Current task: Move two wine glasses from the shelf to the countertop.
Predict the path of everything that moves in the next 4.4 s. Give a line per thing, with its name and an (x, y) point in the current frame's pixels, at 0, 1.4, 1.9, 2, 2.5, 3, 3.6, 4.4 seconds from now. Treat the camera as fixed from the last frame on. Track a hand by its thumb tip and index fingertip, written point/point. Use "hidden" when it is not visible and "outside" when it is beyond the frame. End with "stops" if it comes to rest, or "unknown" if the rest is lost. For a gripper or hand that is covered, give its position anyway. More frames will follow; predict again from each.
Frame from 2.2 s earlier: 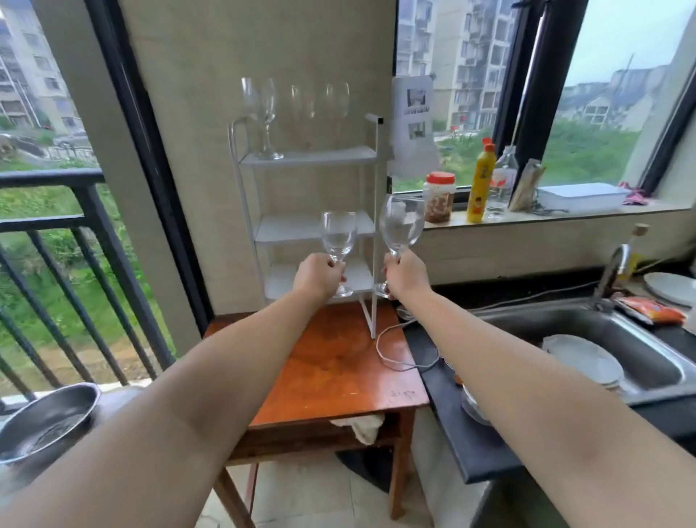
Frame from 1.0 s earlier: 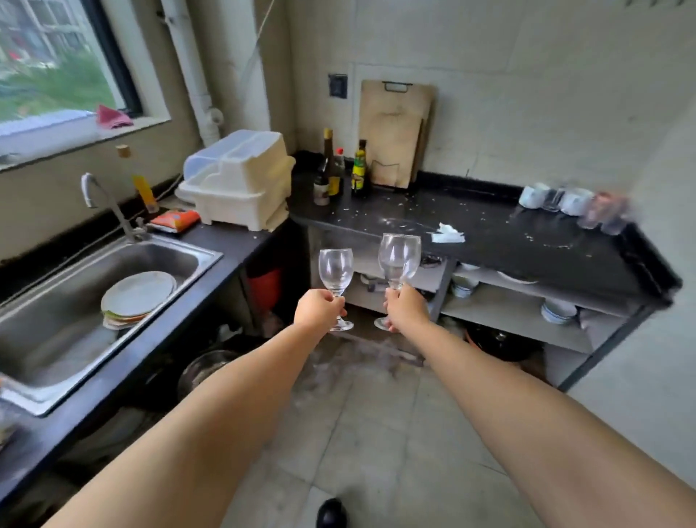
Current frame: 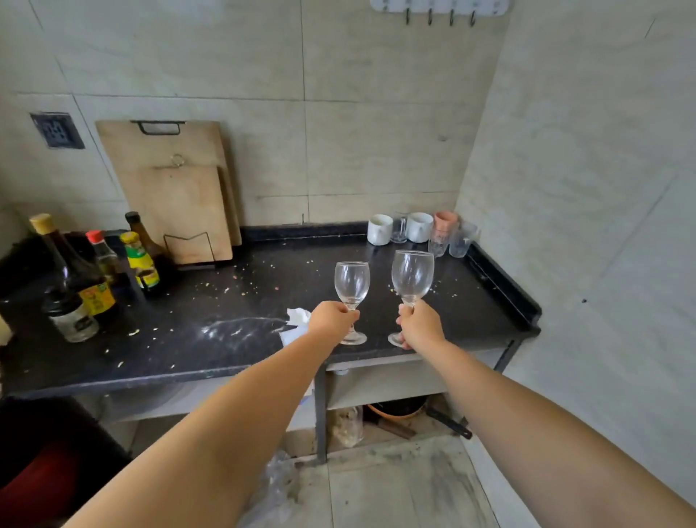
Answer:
small wine glass: (351, 296) (394, 238) stops
large wine glass: (411, 292) (417, 235) (414, 236) stops
left hand: (356, 312)/(354, 325) (392, 247)/(395, 250) (392, 249)/(394, 253) (392, 248)/(393, 250) (371, 253)/(363, 251) (272, 315)/(256, 314) outside unknown
right hand: (404, 305)/(400, 314) (409, 248)/(410, 251) (407, 249)/(407, 252) (406, 249)/(408, 249) (384, 248)/(380, 248) (286, 298)/(274, 293) outside unknown

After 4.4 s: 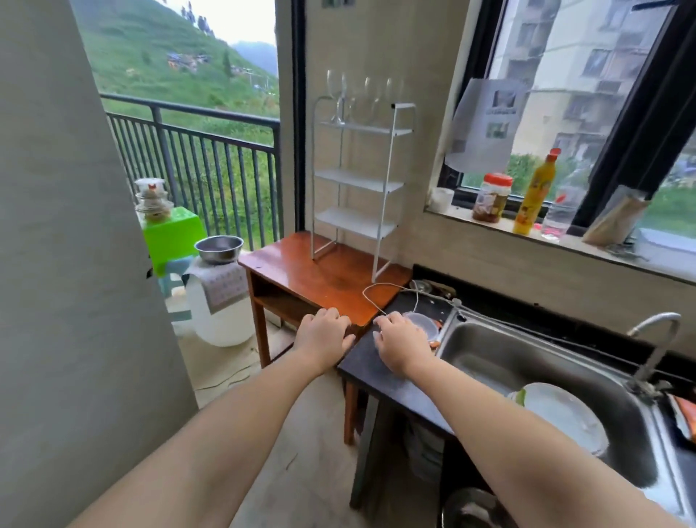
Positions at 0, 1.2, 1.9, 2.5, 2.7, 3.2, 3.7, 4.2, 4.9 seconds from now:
large wine glass: (338, 96) (338, 96) (340, 96) (315, 111) (319, 153) (346, 256) (421, 498) outside hidden
small wine glass: (393, 99) (393, 99) (391, 99) (365, 118) (365, 156) (390, 283) outside hidden hidden
left hand: (353, 331)/(345, 323) (327, 109)/(328, 113) (340, 107)/(343, 108) (323, 124)/(325, 130) (325, 166)/(329, 171) (353, 280)/(350, 282) outside outside unknown
right hand: (374, 330)/(376, 323) (365, 100)/(371, 98) (382, 109)/(386, 108) (355, 128)/(350, 131) (353, 163)/(352, 164) (379, 288)/(370, 286) outside unknown

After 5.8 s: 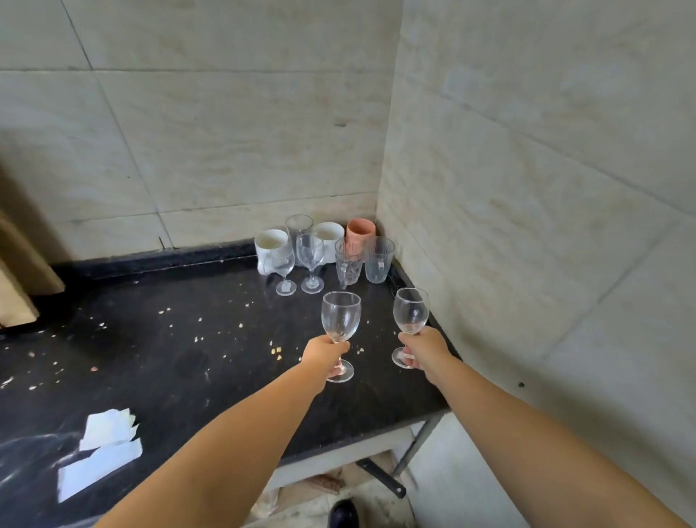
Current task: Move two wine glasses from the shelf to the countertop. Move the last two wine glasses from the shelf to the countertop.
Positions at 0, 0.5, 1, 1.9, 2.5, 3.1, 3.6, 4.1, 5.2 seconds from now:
large wine glass: (340, 329) (351, 282) (358, 279) stops
small wine glass: (409, 322) (391, 278) (388, 279) stops
left hand: (346, 345)/(344, 344) (356, 294)/(358, 288) (360, 294)/(362, 297) (341, 292)/(336, 279) (322, 311)/(315, 294) outside unknown
right hand: (398, 336)/(400, 333) (379, 293)/(381, 288) (376, 293)/(374, 286) (400, 283)/(411, 267) (355, 297)/(345, 280) outside unknown

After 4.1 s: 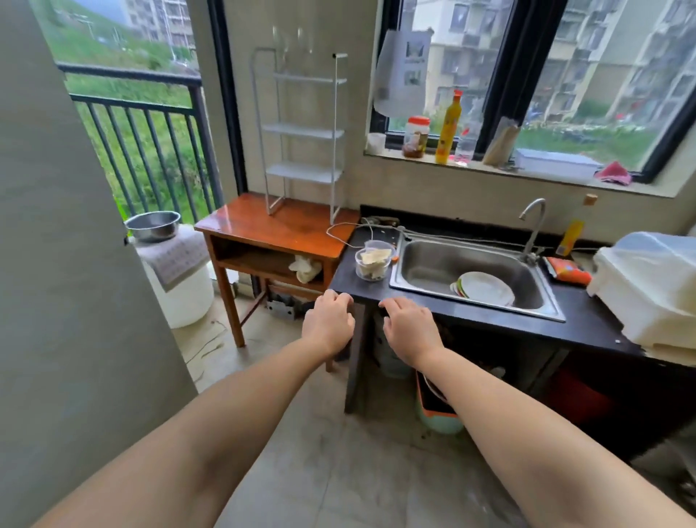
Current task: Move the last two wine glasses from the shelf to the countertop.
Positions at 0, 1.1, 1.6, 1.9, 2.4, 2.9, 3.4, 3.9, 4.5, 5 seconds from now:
small wine glass: (282, 48) (282, 48) (282, 48) (282, 48) (284, 51) (274, 32) (233, 69) (246, 152) (307, 272) (373, 414)
small wine glass: (306, 49) (306, 49) (306, 49) (306, 49) (308, 51) (313, 32) (280, 72) (280, 161) (339, 304) (386, 512)
left hand: (350, 311)/(350, 300) (261, 132)/(264, 129) (274, 62)/(277, 64) (282, 63)/(283, 64) (287, 63)/(289, 66) (279, 45)/(283, 49) (239, 86)/(242, 88) (253, 169)/(255, 172) (312, 292)/(310, 300) (371, 433)/(351, 434)
right hand: (384, 315)/(380, 298) (281, 136)/(282, 129) (298, 59)/(300, 54) (303, 59)/(305, 60) (305, 63)/(301, 65) (305, 39)/(299, 48) (272, 80)/(265, 88) (274, 168)/(266, 173) (334, 313)/(319, 316) (379, 509)/(359, 498)

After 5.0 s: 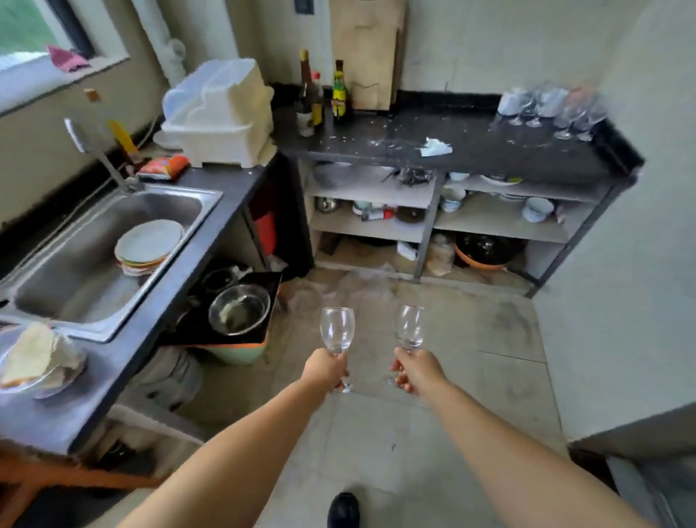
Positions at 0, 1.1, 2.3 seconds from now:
small wine glass: (338, 342) (521, 207) (519, 112)
small wine glass: (409, 339) (577, 221) (557, 117)
left hand: (339, 357)/(345, 374) (517, 226)/(520, 231) (518, 125)/(519, 128)
right hand: (397, 352)/(396, 366) (564, 228)/(557, 234) (551, 124)/(548, 129)

